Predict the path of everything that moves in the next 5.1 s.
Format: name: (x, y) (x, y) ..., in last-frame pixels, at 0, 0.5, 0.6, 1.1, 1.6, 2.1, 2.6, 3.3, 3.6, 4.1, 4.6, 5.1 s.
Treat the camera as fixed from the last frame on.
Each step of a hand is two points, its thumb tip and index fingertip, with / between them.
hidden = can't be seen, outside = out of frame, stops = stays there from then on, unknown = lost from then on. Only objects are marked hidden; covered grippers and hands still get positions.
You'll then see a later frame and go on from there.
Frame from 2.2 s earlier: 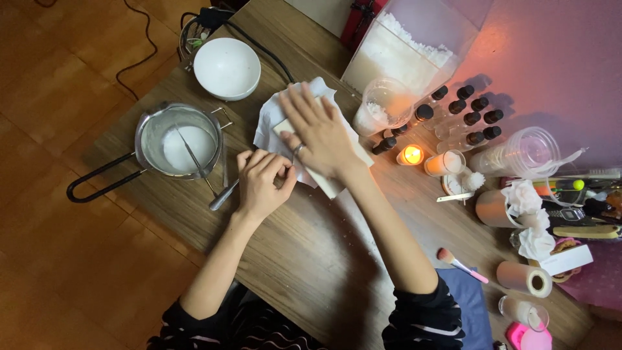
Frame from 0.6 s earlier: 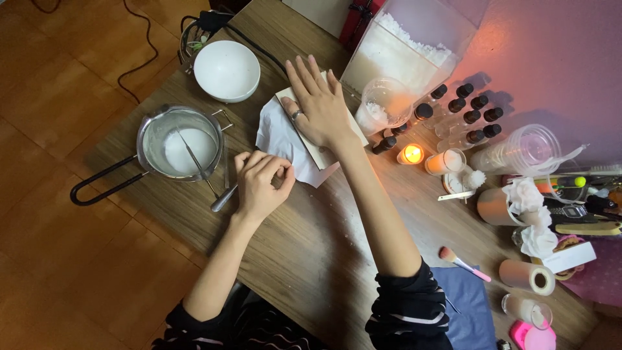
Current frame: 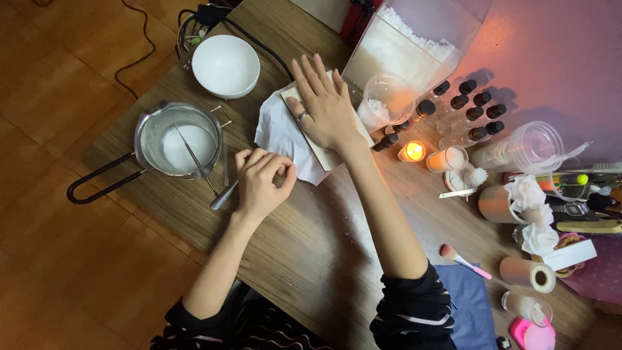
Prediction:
pale rectangular wooden board with holes: (327, 121) (329, 126) (330, 129) (332, 143) (319, 149) (308, 124) (320, 108) (313, 106) (306, 100) (306, 101) (307, 92) (306, 88)
right hand: (289, 98)/(292, 61) (291, 105)/(295, 69) (293, 109)/(296, 73) (292, 124)/(295, 87) (275, 139)/(274, 98) (265, 107)/(264, 68) (278, 86)/(292, 46) (286, 91)/(289, 67) (282, 82)/(290, 77) (276, 96)/(279, 69) (273, 86)/(278, 52) (269, 85)/(281, 46)

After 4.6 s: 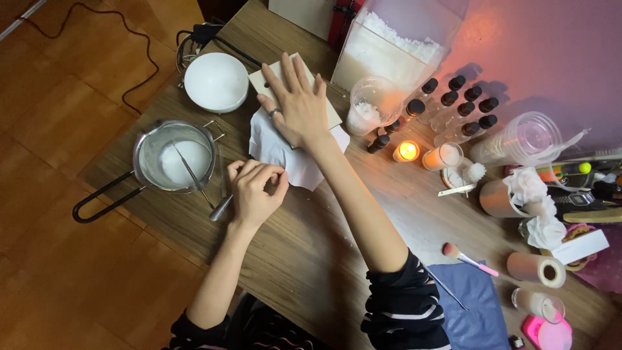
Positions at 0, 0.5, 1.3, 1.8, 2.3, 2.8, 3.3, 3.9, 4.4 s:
pale rectangular wooden board with holes: (294, 100) (294, 96) (282, 124) (275, 112) (291, 103) (296, 105) (296, 131) (274, 140) (275, 139)
left hand: (282, 170)/(282, 180) (283, 169)/(282, 180) (282, 175)/(280, 179) (284, 173)/(281, 176) (281, 173)/(275, 187) (274, 164)/(275, 159) (281, 170)/(281, 170) (266, 166)/(256, 166) (254, 160)/(211, 138)
right hand: (261, 97)/(264, 65) (257, 96)/(266, 59) (239, 133)/(246, 94) (233, 114)/(239, 79) (251, 104)/(258, 70) (261, 108)/(260, 73) (263, 140)/(256, 106) (252, 140)/(235, 115) (250, 142)/(242, 106)

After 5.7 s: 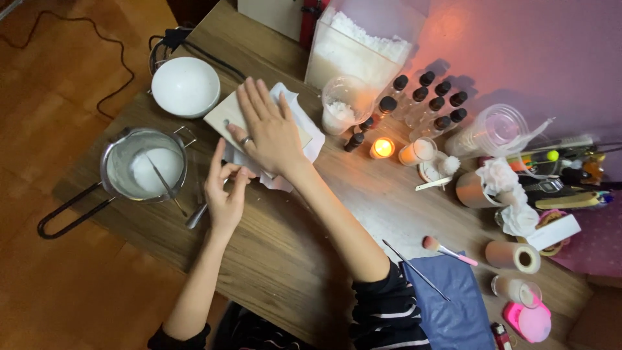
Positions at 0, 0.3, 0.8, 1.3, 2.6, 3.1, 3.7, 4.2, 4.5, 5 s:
pale rectangular wooden board with holes: (258, 130) (258, 122) (265, 141) (257, 123) (257, 127) (261, 132) (255, 132) (260, 125) (259, 133) (257, 135)
left hand: (244, 168)/(221, 139) (246, 169)/(226, 139) (242, 172)/(227, 142) (248, 171)/(216, 140) (255, 176)/(231, 143) (254, 179)/(231, 143) (251, 183)/(223, 149) (256, 181)/(229, 146) (257, 181)/(229, 147) (250, 177)/(227, 147)
right hand: (228, 128)/(238, 88) (227, 118)/(240, 81) (237, 143)/(252, 104) (226, 122)/(244, 85) (228, 125)/(250, 85) (232, 130)/(255, 91) (225, 129)/(243, 90) (232, 119)/(249, 83) (232, 127)/(248, 90) (228, 132)/(243, 93)

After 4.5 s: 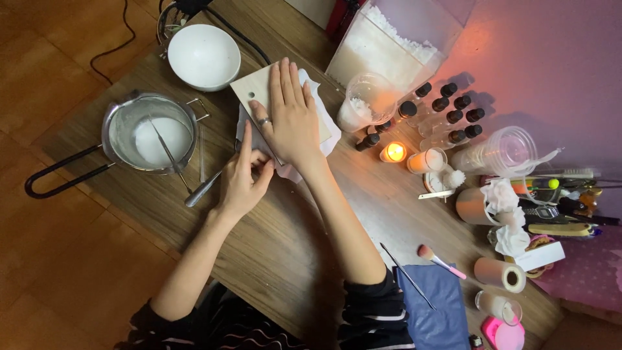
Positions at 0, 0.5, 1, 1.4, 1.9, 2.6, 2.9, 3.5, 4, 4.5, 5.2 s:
pale rectangular wooden board with holes: (280, 113) (277, 115) (276, 95) (274, 102) (282, 92) (293, 94) (301, 109) (305, 123) (303, 132) (296, 146) (271, 123)
left hand: (270, 163)/(248, 122) (263, 157)/(245, 122) (262, 157)/(249, 124) (267, 158)/(247, 122) (271, 162)/(254, 124) (270, 162)/(258, 127) (273, 165)/(271, 132) (273, 163)/(271, 129) (273, 162)/(264, 126) (269, 160)/(258, 126) (260, 157)/(248, 122)
right hand: (253, 102)/(275, 65) (248, 106)/(269, 68) (247, 82)/(271, 48) (247, 92)/(262, 56) (259, 81)/(264, 46) (260, 92)/(274, 49) (270, 105)/(282, 65) (285, 118)/(287, 80) (283, 128)/(286, 89) (274, 145)/(277, 104) (248, 121)/(252, 78)

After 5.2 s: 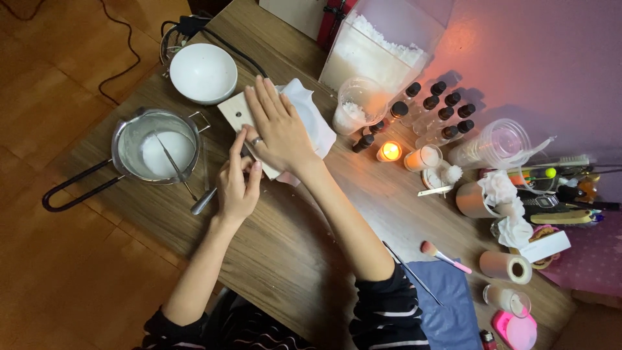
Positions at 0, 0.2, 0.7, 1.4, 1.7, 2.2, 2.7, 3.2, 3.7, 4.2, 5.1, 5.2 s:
pale rectangular wooden board with holes: (266, 130) (267, 121) (280, 103) (301, 112) (303, 129) (292, 150) (264, 134) (286, 106) (303, 130) (306, 143) (289, 157) (289, 158)
left hand: (257, 163)/(244, 130) (260, 163)/(245, 131) (267, 164)/(246, 131) (269, 166)/(254, 135) (270, 168)/(258, 135) (265, 168)/(248, 132) (259, 170)/(242, 133) (269, 168)/(243, 129) (271, 169)/(249, 134) (270, 167)/(237, 128) (287, 213)/(277, 190) (286, 204)/(272, 190)
right hand: (245, 129)/(247, 89) (244, 119)/(247, 80) (260, 96)/(266, 60) (280, 106)/(287, 71) (282, 125)/(287, 87) (269, 150)/(271, 111) (244, 132)/(244, 93) (263, 102)/(269, 66) (278, 132)/(283, 106) (320, 174)/(287, 141) (332, 149)/(322, 136) (329, 150)/(319, 137)

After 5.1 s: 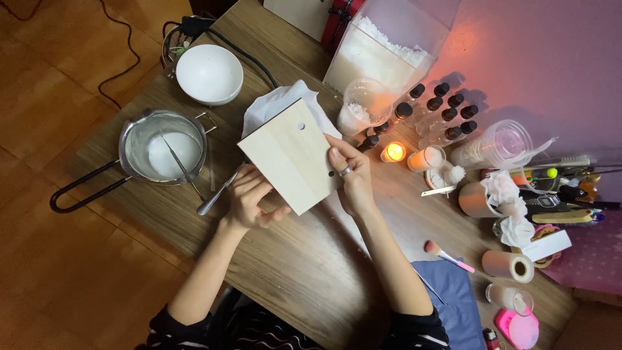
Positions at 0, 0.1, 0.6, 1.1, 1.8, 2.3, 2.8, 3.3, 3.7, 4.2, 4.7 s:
pale rectangular wooden board with holes: (293, 156) (292, 157) (292, 152) (299, 134) (294, 129) (285, 108) (285, 119) (277, 126) (288, 107) (304, 128) (303, 141)
left hand: (291, 211)/(280, 188) (289, 203)/(276, 189) (279, 191)/(274, 187) (275, 169)/(270, 176) (277, 167)/(274, 177) (276, 170)/(274, 181) (279, 167)/(273, 162) (280, 169)/(274, 174) stops
right hand: (336, 148)/(325, 136) (333, 149)/(322, 136) (318, 167)/(326, 131) (310, 166)/(299, 152) (255, 135)/(263, 92) (246, 100)/(259, 60) (246, 118)/(258, 77) (239, 125)/(251, 83) (246, 100)/(263, 64) (266, 121)/(281, 83) (265, 137)/(280, 98)

